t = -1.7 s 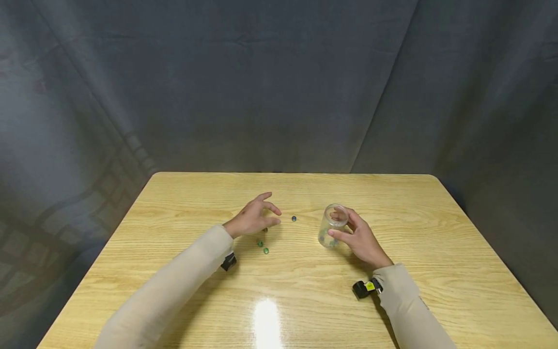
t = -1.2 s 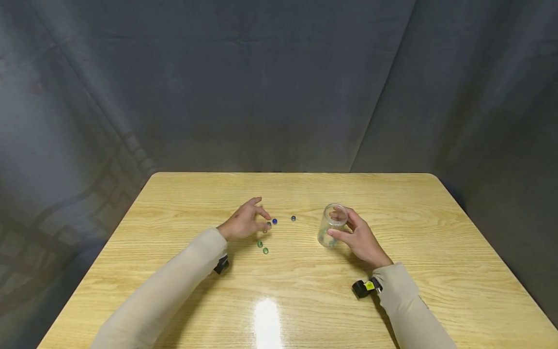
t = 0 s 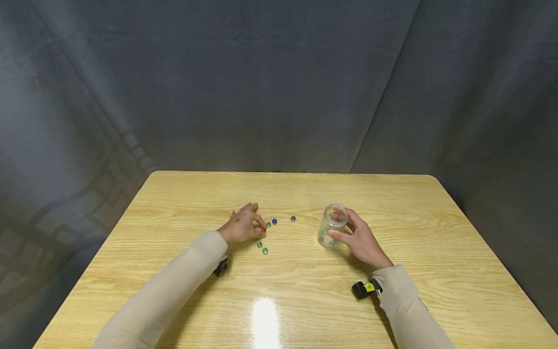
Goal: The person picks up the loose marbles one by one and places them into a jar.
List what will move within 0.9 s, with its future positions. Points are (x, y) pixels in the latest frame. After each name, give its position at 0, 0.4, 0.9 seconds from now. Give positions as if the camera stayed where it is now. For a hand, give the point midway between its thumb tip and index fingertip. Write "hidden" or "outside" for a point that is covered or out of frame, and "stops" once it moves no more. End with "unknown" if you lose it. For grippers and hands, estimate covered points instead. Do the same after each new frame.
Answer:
amber glass marble: (264, 231) (267, 228) (280, 220)
left hand: (267, 237) (270, 233) (283, 224)

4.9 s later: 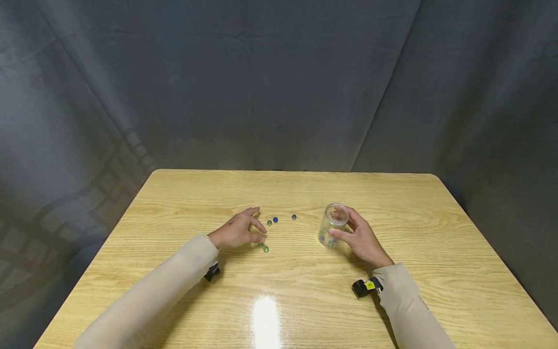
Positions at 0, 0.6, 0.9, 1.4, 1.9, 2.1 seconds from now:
green glass marble: (261, 242) (260, 241) (263, 239) (273, 224) (291, 213) (298, 208)
left hand: (267, 241) (264, 248) (266, 245) (278, 230) (294, 218) (302, 214)

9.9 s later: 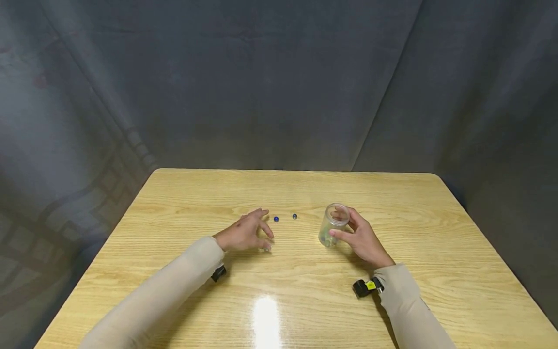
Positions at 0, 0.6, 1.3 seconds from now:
light green glass marble: (267, 249) (268, 246) (291, 225)
left hand: (274, 249) (271, 252) (295, 230)

